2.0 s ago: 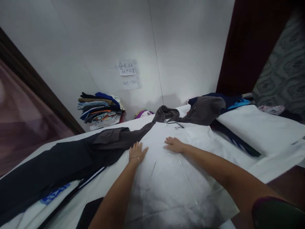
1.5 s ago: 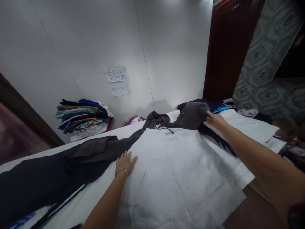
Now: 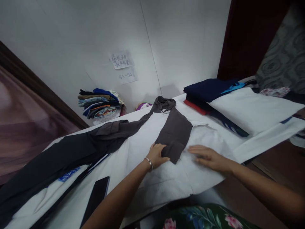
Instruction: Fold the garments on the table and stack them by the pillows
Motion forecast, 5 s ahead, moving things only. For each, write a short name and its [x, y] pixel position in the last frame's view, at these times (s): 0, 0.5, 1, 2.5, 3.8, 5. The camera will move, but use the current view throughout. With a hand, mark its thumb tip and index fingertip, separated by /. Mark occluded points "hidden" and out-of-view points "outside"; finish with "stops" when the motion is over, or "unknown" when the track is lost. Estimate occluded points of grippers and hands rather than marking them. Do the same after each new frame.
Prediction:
light grey hoodie with dark sleeves and hood: [169, 149] [171, 149] [161, 145] [163, 148] [163, 146] [161, 144]
left hand: [168, 158]/[167, 147] [145, 110]/[142, 108] [124, 83]/[128, 82] [166, 128]/[160, 126] [164, 126]/[160, 127] [141, 102]/[145, 101]
right hand: [198, 159]/[189, 150] [223, 147]/[223, 134] [181, 164]/[172, 152] [201, 175]/[198, 158] [169, 124]/[170, 118] [168, 128]/[169, 122]

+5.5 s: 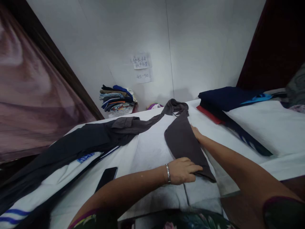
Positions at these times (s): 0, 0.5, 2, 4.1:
left hand: [193, 180]/[190, 180] [186, 175]/[195, 177] [190, 163]/[188, 153] [133, 133]/[133, 139]
right hand: [184, 132]/[184, 126] [191, 131]/[191, 125] [185, 140]/[187, 135] [183, 146]/[185, 138]

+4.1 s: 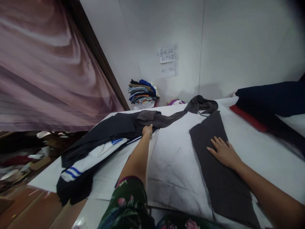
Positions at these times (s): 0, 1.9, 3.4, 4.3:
light grey hoodie with dark sleeves and hood: [191, 149] [191, 145] [212, 153] [205, 150]
left hand: [154, 126]/[154, 132] [183, 165]/[181, 158] [158, 195]/[168, 191] [153, 153]/[144, 149]

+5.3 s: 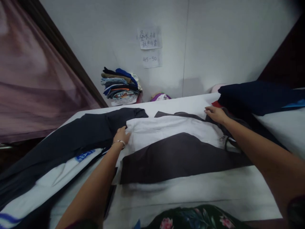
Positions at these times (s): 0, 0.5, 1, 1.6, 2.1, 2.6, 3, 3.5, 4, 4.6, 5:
light grey hoodie with dark sleeves and hood: [181, 141] [184, 139] [189, 140] [189, 141] [185, 140] [186, 139] [185, 138] [183, 137] [185, 137] [190, 140] [189, 141]
left hand: [129, 132]/[126, 127] [165, 158]/[164, 147] [165, 157]/[164, 146] [153, 135]/[152, 131] [150, 117]/[148, 121] [147, 118]/[147, 117] [141, 119]/[139, 119] [137, 127]/[136, 125] [134, 164]/[127, 158] [128, 161]/[125, 158] [135, 186]/[130, 185]
right hand: [205, 111]/[205, 109] [220, 122]/[219, 115] [295, 110]/[297, 105] [210, 116]/[206, 114] [180, 120]/[183, 117] [193, 104]/[192, 101] [185, 126]/[183, 121] unknown

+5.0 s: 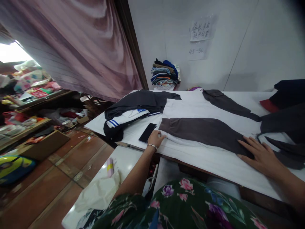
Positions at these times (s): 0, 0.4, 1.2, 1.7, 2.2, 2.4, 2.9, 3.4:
left hand: [165, 136]/[161, 135] [154, 131]/[155, 131] [170, 128]/[170, 123] [173, 121]/[171, 118] [172, 119]/[171, 120] [177, 119]/[177, 117] [184, 125]/[182, 120] [214, 120]/[215, 118]
right hand: [239, 155]/[238, 142] [254, 159]/[240, 147] [257, 152]/[254, 144] [272, 149]/[268, 150] [270, 146]/[265, 145] [248, 143]/[247, 135] [237, 142]/[234, 134] [273, 153]/[265, 145]

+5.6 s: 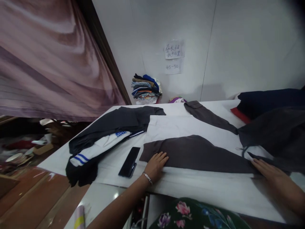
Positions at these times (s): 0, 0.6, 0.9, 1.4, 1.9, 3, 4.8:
light grey hoodie with dark sleeves and hood: [198, 140] [198, 140] [198, 140] [195, 142] [195, 143] [195, 142] [203, 147]
left hand: [160, 171]/[168, 158] [161, 159]/[158, 149] [174, 149]/[171, 139] [175, 147]/[172, 138] unknown
right hand: [259, 175]/[245, 161] [211, 167]/[205, 154] [211, 145]/[207, 140] [216, 117]/[216, 118] [210, 115]/[210, 115] unknown

